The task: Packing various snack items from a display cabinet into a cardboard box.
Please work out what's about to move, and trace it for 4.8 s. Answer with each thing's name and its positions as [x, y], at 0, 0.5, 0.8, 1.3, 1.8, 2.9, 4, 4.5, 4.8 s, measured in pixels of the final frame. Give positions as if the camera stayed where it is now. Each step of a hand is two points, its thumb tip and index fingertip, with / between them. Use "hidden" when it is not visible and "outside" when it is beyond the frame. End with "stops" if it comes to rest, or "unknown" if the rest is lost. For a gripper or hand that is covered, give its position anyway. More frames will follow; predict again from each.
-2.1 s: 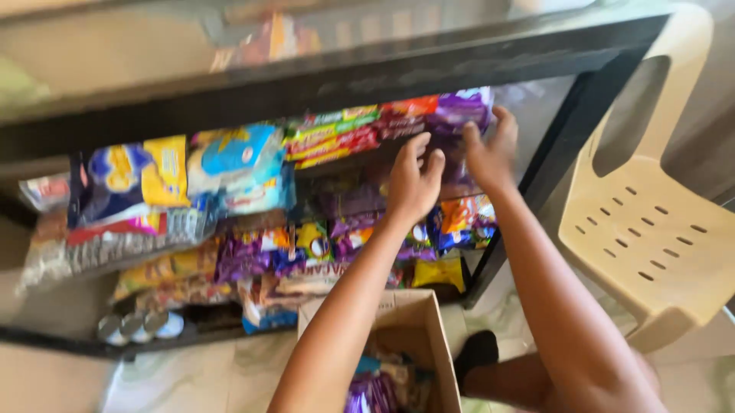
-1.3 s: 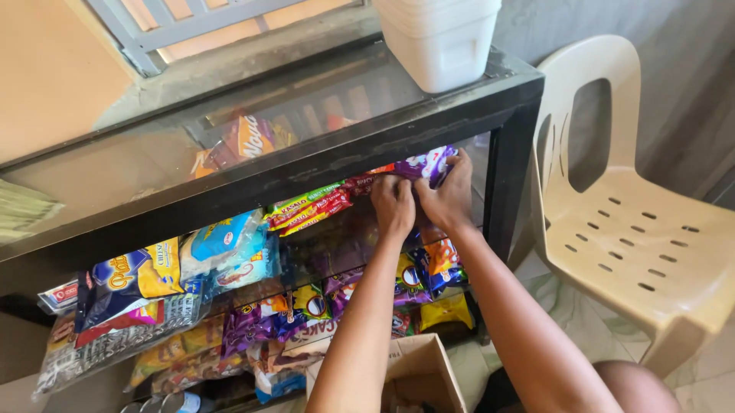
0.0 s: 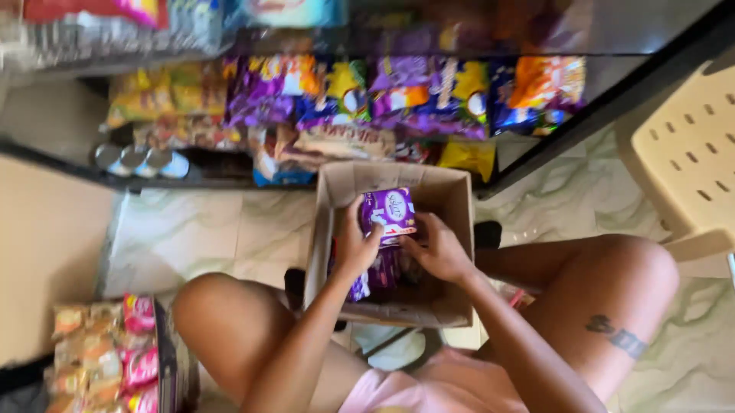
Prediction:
purple snack packet: [388, 212] [361, 225] [352, 220] [356, 207] stops
orange noodle packet: hidden hidden hidden hidden outside outside [397, 212] [364, 214] [350, 214]
left hand: [381, 221]/[358, 193] [366, 237]/[348, 212] [364, 237]/[343, 206] [405, 198]/[399, 179] outside outside [374, 207]/[369, 204] [357, 230]/[346, 208] [360, 246]/[346, 226]
right hand: [401, 239]/[412, 212] [372, 252]/[386, 223] [373, 257]/[371, 238] [491, 113]/[487, 105] outside outside [418, 224]/[425, 221] [397, 247]/[395, 229] [387, 256]/[384, 234]

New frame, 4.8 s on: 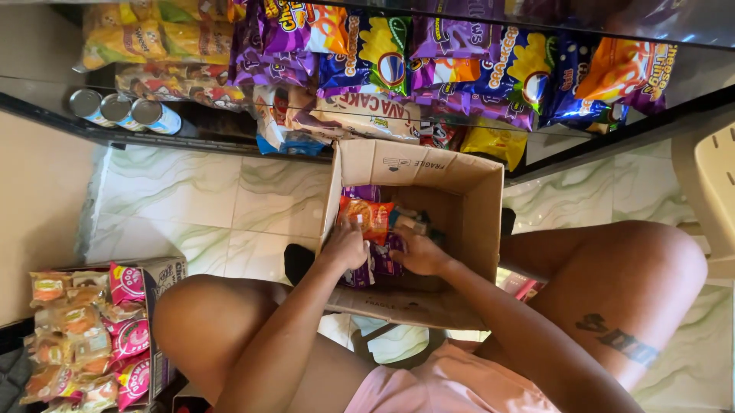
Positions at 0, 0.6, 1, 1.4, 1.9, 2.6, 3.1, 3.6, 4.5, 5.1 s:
orange noodle packet: [366, 218] [492, 284] [492, 284] [492, 284] [492, 284] [492, 284] hidden hidden hidden hidden
dark red noodle packet: outside outside outside outside outside outside [433, 185] [383, 220] [425, 245] [489, 282]
left hand: [364, 240]/[349, 217] [397, 229]/[396, 215] [553, 93]/[556, 59] outside outside outside [412, 193]/[395, 174] [375, 230]/[356, 203] [426, 199]/[423, 176] outside
right hand: [393, 255]/[391, 230] [413, 230]/[411, 211] outside outside outside outside [443, 200]/[449, 184] [400, 244]/[406, 232] [441, 191]/[431, 177] outside

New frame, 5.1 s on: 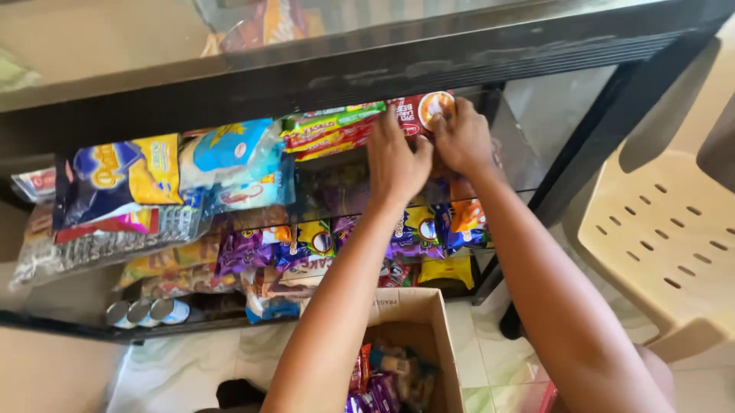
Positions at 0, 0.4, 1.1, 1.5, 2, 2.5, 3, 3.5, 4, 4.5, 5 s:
dark red noodle packet: [420, 112] [427, 125] [434, 134] [377, 250] [349, 337] [341, 349] [334, 349] [331, 350] [355, 362] stops
dark red noodle packet: hidden hidden [421, 109] [421, 109] [421, 109] [421, 109] [421, 109] [421, 109] [421, 109] [436, 124] [431, 127]
left hand: [424, 135]/[394, 100] [419, 144]/[381, 116] [412, 156]/[396, 136] [349, 257]/[347, 247] [333, 337]/[329, 334] [314, 360]/[313, 335] [334, 382]/[333, 359] [350, 380]/[349, 366] [409, 220]/[410, 207] [427, 131]/[406, 115] [422, 142]/[422, 124]
right hand: [439, 116]/[456, 99] [458, 125]/[465, 120] [455, 132]/[450, 117] [407, 265]/[407, 245] [367, 350]/[379, 336] [361, 360]/[373, 352] [364, 377]/[359, 350] [357, 365]/[347, 341] [453, 145]/[453, 134] [455, 119]/[463, 120] [454, 119]/[463, 126]

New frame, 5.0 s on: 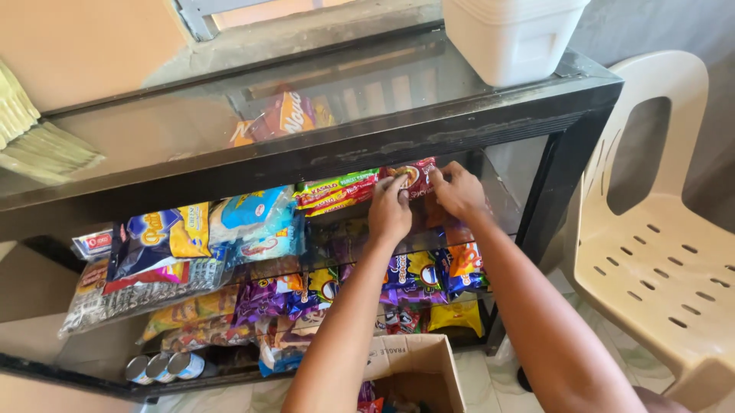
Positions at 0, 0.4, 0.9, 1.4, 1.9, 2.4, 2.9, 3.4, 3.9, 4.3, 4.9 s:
dark red noodle packet: [409, 178] [407, 230] [352, 378] [350, 404] [338, 402] [334, 397] outside stops
dark green pancit canton packet: [336, 181] [336, 181] [336, 181] [336, 181] [336, 181] [336, 181] [336, 181] [346, 175] [350, 178] [402, 180] [421, 201]
left hand: [404, 191]/[404, 175] [393, 253]/[386, 245] [327, 383]/[325, 377] outside/[309, 394] outside/[324, 401] [343, 408]/[331, 392] [336, 256]/[324, 234] [342, 176]/[307, 172] [356, 174]/[342, 189] [358, 192]/[368, 206] [387, 215]/[401, 213]
right hand: [432, 170]/[442, 175] [432, 236]/[449, 197] [366, 380]/[369, 359] [368, 410]/[371, 400] outside/[343, 378] [341, 375]/[339, 342] [375, 212]/[373, 199] [370, 169]/[384, 159] [392, 175]/[396, 179] [450, 181]/[446, 179] [453, 218]/[478, 199]

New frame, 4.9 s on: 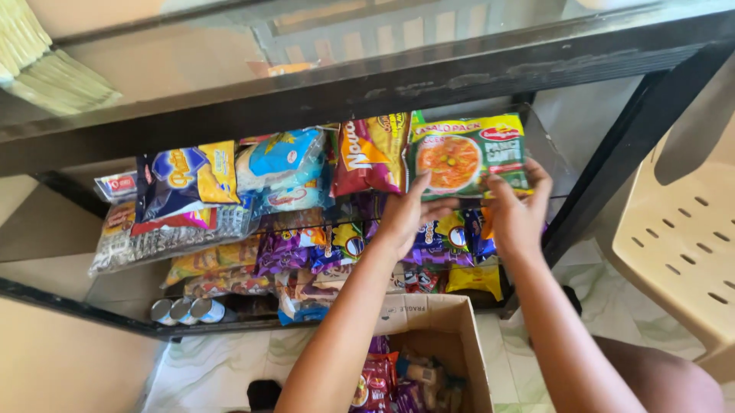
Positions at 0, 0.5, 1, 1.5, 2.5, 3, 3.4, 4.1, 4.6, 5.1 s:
dark green pancit canton packet: [469, 156] [495, 212] [380, 310] [365, 381] hidden hidden [378, 391] stops
Nova chips bag: [372, 154] [372, 154] [372, 154] [372, 154] [366, 213] [375, 213] [374, 261] [406, 351] [406, 337] [400, 326]
left hand: [425, 173]/[437, 173] [454, 220]/[465, 215] [370, 332]/[373, 325] [356, 384]/[328, 356] [354, 188]/[334, 172] [351, 202]/[338, 184] [337, 237]/[338, 236] [386, 332]/[381, 338] [394, 324]/[377, 321] [367, 257]/[366, 249]
right hand: [494, 181]/[524, 161] [524, 243]/[546, 227] [403, 321]/[409, 295] [381, 391]/[386, 372] [407, 205]/[420, 195] [409, 213]/[417, 204] [421, 258]/[420, 257] [434, 343]/[430, 327] [424, 339]/[432, 325] [418, 229]/[412, 228]

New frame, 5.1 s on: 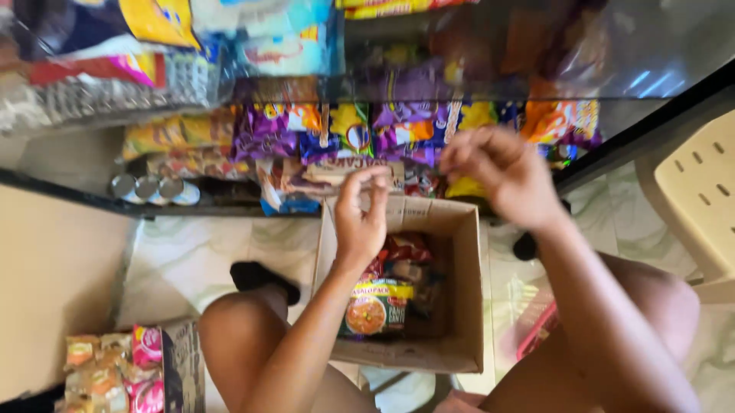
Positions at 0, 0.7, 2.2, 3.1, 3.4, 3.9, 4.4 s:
light green pancit canton packet: hidden [437, 8] [412, 245] [404, 242] [410, 248] stops
red pancit canton packet: [402, 6] [402, 6] [402, 6] [402, 6] [402, 6] [402, 6] [423, 3]
left hand: [383, 183]/[381, 171] [390, 19]/[360, 18] [375, 230]/[369, 240] [387, 258]/[376, 244] [395, 225]/[394, 215] [404, 28]/outside [393, 18]/[366, 8]
right hand: [462, 154]/[453, 151] [484, 13]/[485, 11] [442, 248]/[454, 249] [420, 265]/[424, 242] [409, 245]/[404, 226] outside [458, 20]/[474, 11]

